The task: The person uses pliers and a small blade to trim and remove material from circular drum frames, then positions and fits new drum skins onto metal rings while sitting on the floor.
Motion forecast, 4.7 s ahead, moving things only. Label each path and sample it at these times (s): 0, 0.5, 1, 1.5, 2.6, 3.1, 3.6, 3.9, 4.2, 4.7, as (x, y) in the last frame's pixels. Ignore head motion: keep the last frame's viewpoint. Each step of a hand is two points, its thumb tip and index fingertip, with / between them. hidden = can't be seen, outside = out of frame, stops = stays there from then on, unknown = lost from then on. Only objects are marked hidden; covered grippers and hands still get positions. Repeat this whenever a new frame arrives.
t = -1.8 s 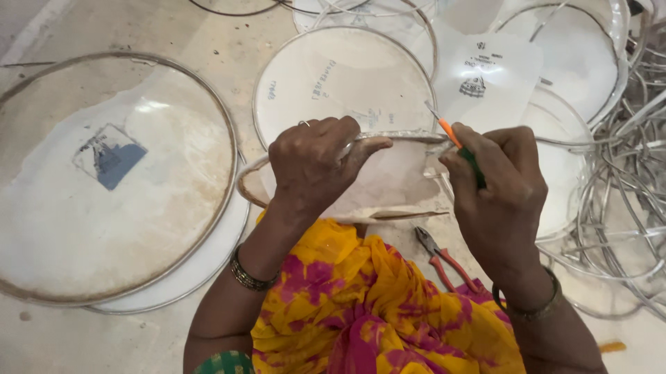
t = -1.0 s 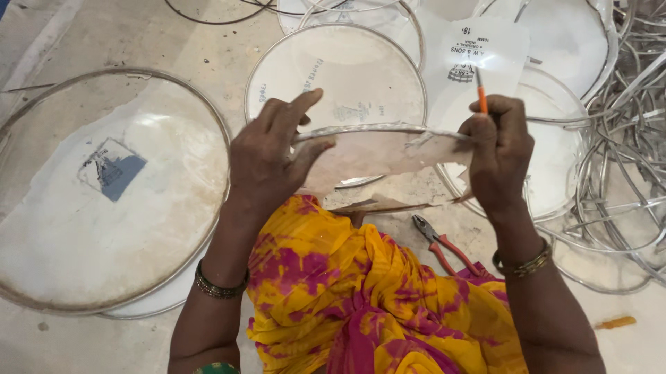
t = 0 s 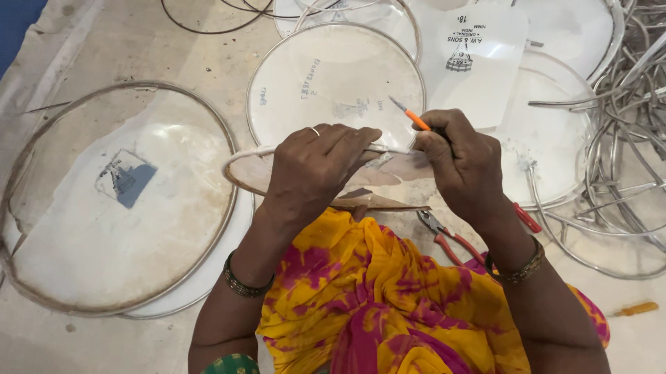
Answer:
torn drum skin with brown edge: (385, 179) (375, 185) (376, 198) (339, 248) (335, 257) (334, 246) (340, 223) (340, 213) (339, 207) (347, 231)
small green and orange screwdriver: (418, 121) (417, 127) (461, 148) (423, 275) (413, 303) (397, 274) (385, 217) (408, 194) (412, 189) (419, 198)
short silver rim strip: (383, 149) (380, 162) (376, 181) (341, 273) (333, 286) (327, 262) (334, 213) (335, 191) (341, 186) (355, 218)
left hand: (372, 155)/(370, 132) (358, 166)/(361, 148) (359, 190)/(339, 138) (333, 263)/(286, 239) (319, 274)/(277, 251) (314, 252)/(273, 243) (323, 223)/(271, 222) (326, 206)/(272, 202) (325, 206)/(266, 202) (330, 226)/(288, 205)
right hand: (422, 133)/(423, 124) (425, 139)/(418, 137) (468, 154)/(456, 154) (454, 299)/(436, 263) (445, 328)/(423, 294) (421, 296)/(415, 272) (396, 236)/(392, 212) (396, 219)/(389, 184) (406, 221)/(434, 188) (421, 216)/(404, 215)

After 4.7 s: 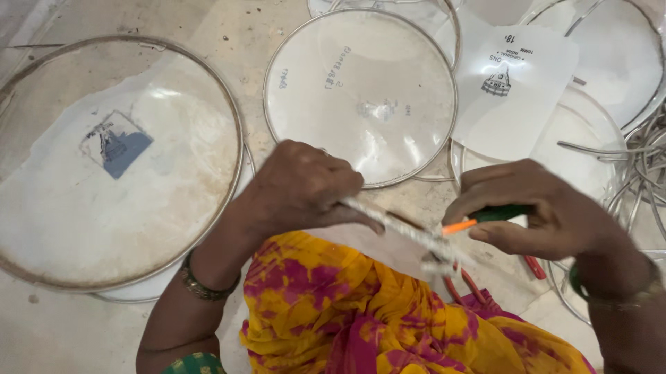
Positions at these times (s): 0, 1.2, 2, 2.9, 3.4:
torn drum skin with brown edge: (390, 239) (379, 143) (453, 70) (492, 145) (390, 188)
small green and orange screwdriver: (479, 218) (444, 111) (392, 132) (402, 178) (406, 200)
short silver rim strip: (401, 226) (390, 91) (354, 107) (434, 150) (386, 196)
left hand: (372, 231)/(328, 199) (383, 109)/(332, 118) (353, 129)/(341, 126) (524, 233)/(532, 155) (433, 111)/(438, 112)
right hand: (482, 239)/(454, 231) (451, 124)/(448, 129) (409, 122)/(385, 149) (441, 204)/(429, 172) (412, 207)/(417, 201)

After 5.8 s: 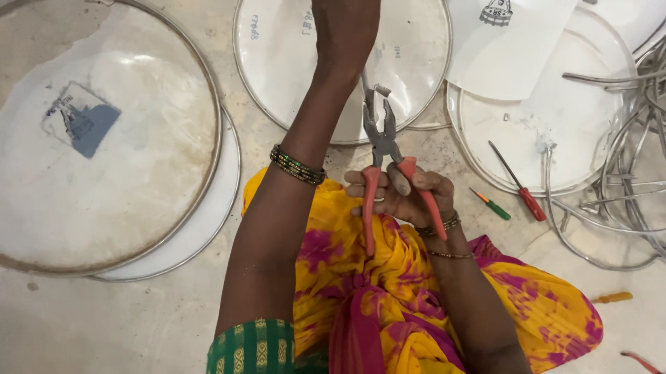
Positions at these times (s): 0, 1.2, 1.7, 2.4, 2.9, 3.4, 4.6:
torn drum skin with brown edge: hidden hidden hidden (309, 2) (307, 9) (303, 9) (306, 17)
red-handled pliers: (387, 166) (365, 161) (367, 164) (406, 216) (459, 190) (515, 171) hidden
short silver rim strip: hidden (359, 102) (361, 107) (413, 166) (470, 145) (564, 138) (520, 84)
right hand: (419, 174)/(406, 188) (369, 185)/(362, 168) (370, 187)/(347, 166) (395, 233)/(382, 214) (456, 193)/(456, 181) (505, 183)/(537, 164) (347, 106)/(346, 78)

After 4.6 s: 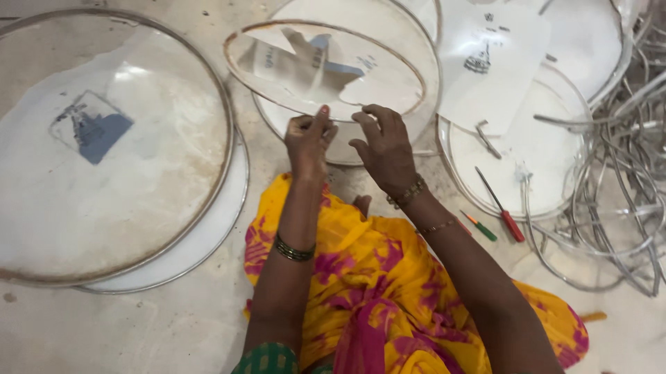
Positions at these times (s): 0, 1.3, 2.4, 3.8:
torn drum skin with brown edge: (325, 70) (372, 59) (592, 144) hidden
thin brown wire ring: hidden (327, 41) (423, 85) (315, 70)
left hand: (323, 110)/(314, 118) (290, 100)/(296, 87) (291, 95)/(288, 79) (274, 113)/(255, 101)
right hand: (356, 145)/(358, 120) (433, 51)/(427, 57) (598, 127)/(597, 132) unknown

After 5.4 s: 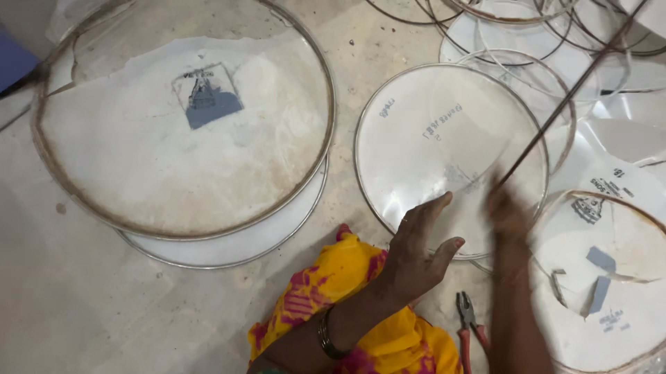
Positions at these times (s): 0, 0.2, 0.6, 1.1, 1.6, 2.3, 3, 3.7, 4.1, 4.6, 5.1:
red-handled pliers: (469, 327) (469, 327) (469, 327) (469, 327) (469, 327) (469, 327) (469, 327) (483, 306) (504, 302) (533, 327) (517, 331)
white drumhead with blue handwriting: (452, 161) (452, 161) (452, 161) (452, 161) (452, 161) (452, 161) (476, 138) (439, 78) (476, 103) (564, 152) (600, 175)
left hand: (459, 238)/(448, 192) (452, 231)/(441, 188) (454, 225)/(442, 187) (373, 174)/(370, 157) (435, 122)/(415, 115) (397, 163)/(370, 168) (408, 120)/(404, 129) (293, 125)/(282, 103) (324, 151)/(304, 108) (422, 156)/(412, 158) (463, 157)/(454, 152)
right hand: (507, 188)/(500, 171) (572, 88)/(572, 71) (448, 243)/(441, 235) (500, 362)/(508, 358) (473, 369)/(491, 367) (479, 361)/(492, 362) (476, 349)/(487, 354) (479, 326)/(480, 329) (496, 313)/(486, 323) (526, 364)/(517, 352) outside/(505, 368)

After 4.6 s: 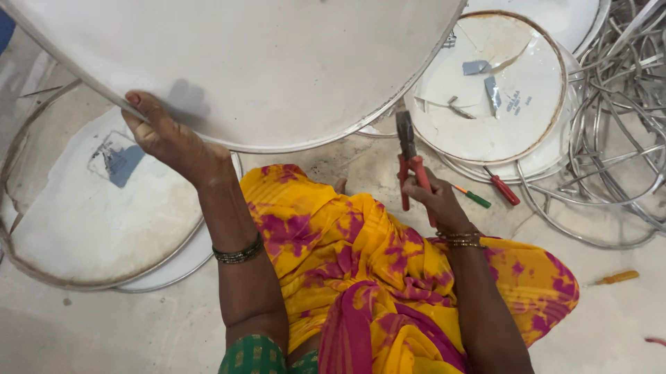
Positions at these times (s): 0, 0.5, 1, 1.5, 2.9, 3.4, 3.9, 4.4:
red-handled pliers: (410, 161) (403, 172) (400, 172) (397, 174) (407, 174) stops
white drumhead with blue handwriting: (239, 31) (275, 28) (292, 6) (345, 11) (334, 3) outside outside outside
left hand: (130, 96)/(152, 103) (146, 79)/(165, 81) (154, 74)/(178, 81) (180, 85)/(196, 92) (304, 127)/(299, 121) (301, 123)/(293, 116) (302, 124)/(297, 119) (224, 82)/(222, 83)
right hand: (411, 188)/(407, 186) (411, 201)/(409, 203) (402, 194)/(394, 178) (392, 200)/(395, 177) (401, 193)/(407, 183) (400, 193)/(405, 182) (400, 195)/(403, 184) (397, 197)/(398, 187)

